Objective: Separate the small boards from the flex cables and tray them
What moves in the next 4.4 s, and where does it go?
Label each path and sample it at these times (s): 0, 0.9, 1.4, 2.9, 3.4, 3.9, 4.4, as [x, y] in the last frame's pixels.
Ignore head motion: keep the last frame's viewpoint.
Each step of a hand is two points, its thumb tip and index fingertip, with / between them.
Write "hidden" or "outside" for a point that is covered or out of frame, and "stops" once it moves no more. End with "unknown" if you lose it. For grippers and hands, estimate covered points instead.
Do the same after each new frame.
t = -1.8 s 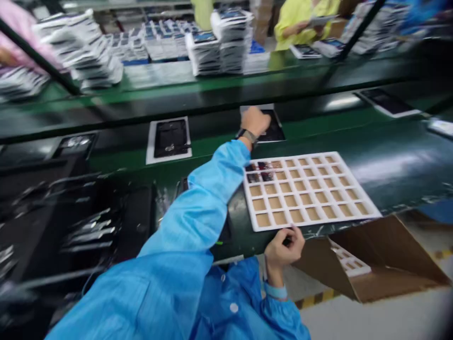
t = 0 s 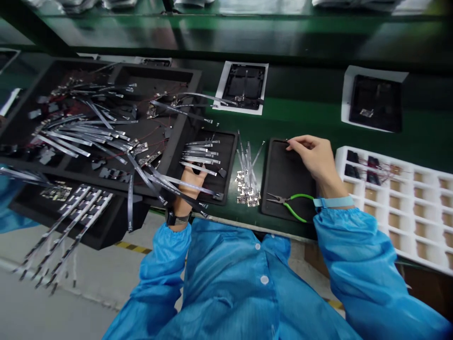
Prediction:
black flex cable with small board: hidden hidden [226, 158] [277, 169] [269, 166] stops
left hand: [202, 167]/[194, 153] [196, 173]/[186, 165] [223, 175]/[214, 164] [275, 185]/[277, 182] [241, 187]/[241, 178] [245, 197]/[244, 189] [243, 202]/[244, 200]
right hand: [288, 141]/[287, 145] [220, 174]/[221, 170] [254, 177]/[252, 174] [287, 150]/[282, 152] [309, 145]/[311, 148] [292, 168]/[293, 170] [277, 185]/[277, 188]

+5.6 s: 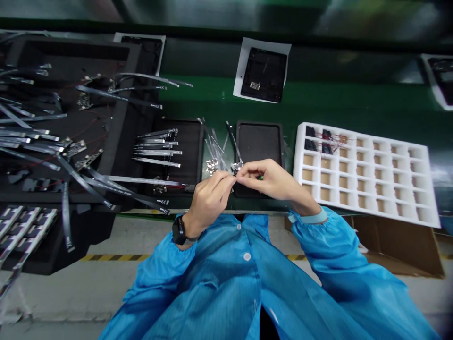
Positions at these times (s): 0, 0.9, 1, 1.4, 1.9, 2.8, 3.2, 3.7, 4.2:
grey flex cable with small board: [231, 176] [243, 162] [237, 178] [236, 178] [239, 184] [266, 153] [248, 142] [242, 148] [242, 149]
left hand: [231, 183]/[238, 181] [234, 181]/[231, 178] [235, 182]/[231, 180] [234, 183]/[232, 183] [238, 189]/[234, 188] [250, 178]/[257, 181] [241, 165]/[242, 167] [238, 170]/[238, 163] [237, 171]/[238, 166]
right hand: [235, 179]/[238, 185] [238, 187]/[242, 192] [238, 187]/[242, 192] [237, 188]/[241, 192] [239, 194]/[241, 196] [270, 183]/[268, 176] [265, 169]/[263, 163] [263, 169]/[259, 161] [264, 168]/[258, 162]

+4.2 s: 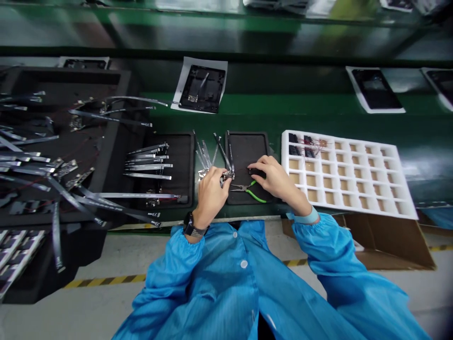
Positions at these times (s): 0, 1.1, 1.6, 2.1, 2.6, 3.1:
long flex cable with board and wired speaker: hidden [109, 113] [109, 113] [114, 105] [23, 57] outside
left hand: [228, 179]/[228, 173] outside [51, 117]/[74, 109] [92, 97]/[81, 99] outside outside
right hand: [253, 174]/[247, 169] [254, 172]/[251, 163] [270, 179]/[267, 170] [269, 178]/[265, 172] [274, 180]/[270, 172] unknown

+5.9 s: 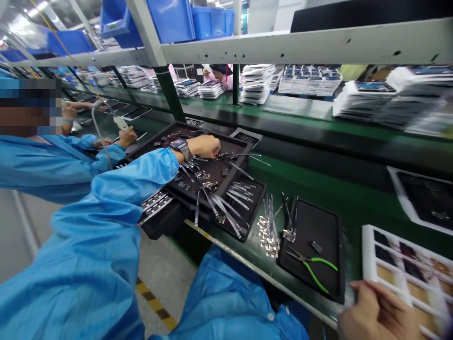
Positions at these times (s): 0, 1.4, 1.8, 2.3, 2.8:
long flex cable with board and wired speaker: [231, 162] [269, 157] [363, 228] outside outside
left hand: [210, 157]/[214, 157] [271, 143]/[257, 143] [386, 226]/[369, 214] outside outside
right hand: [358, 279]/[359, 280] [313, 247]/[305, 245] [344, 296]/[330, 288] outside outside

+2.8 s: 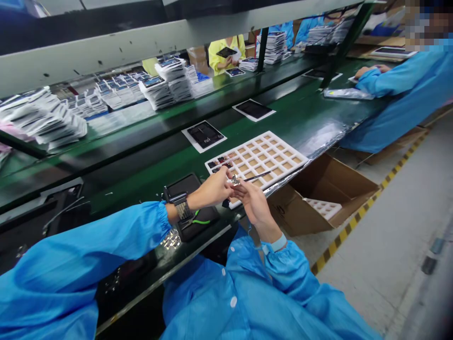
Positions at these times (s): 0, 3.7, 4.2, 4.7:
left hand: [232, 193]/[233, 179] [112, 324]/[124, 300] [155, 238]/[154, 242] [131, 258]/[134, 255]

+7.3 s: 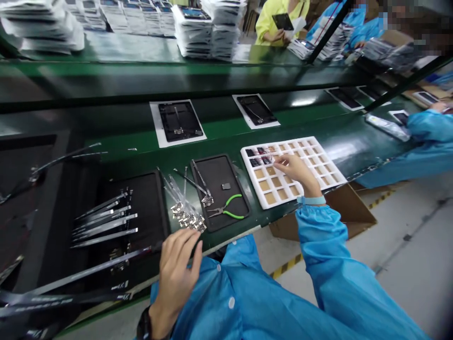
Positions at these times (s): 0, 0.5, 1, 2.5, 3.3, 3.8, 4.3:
black speaker modules with red wires: [255, 161] [255, 161] [255, 161] [248, 157] [219, 168] [223, 164] [228, 163]
left hand: [197, 241]/[202, 233] [232, 227]/[234, 213] [230, 228]/[234, 214] [229, 227]/[234, 213] [187, 225]/[186, 215] stops
right hand: [275, 162]/[276, 163] [271, 160]/[274, 164] [263, 168]/[264, 158] [250, 156]/[257, 161] [217, 161]/[217, 169] [220, 168]/[216, 161] [223, 169]/[223, 157]

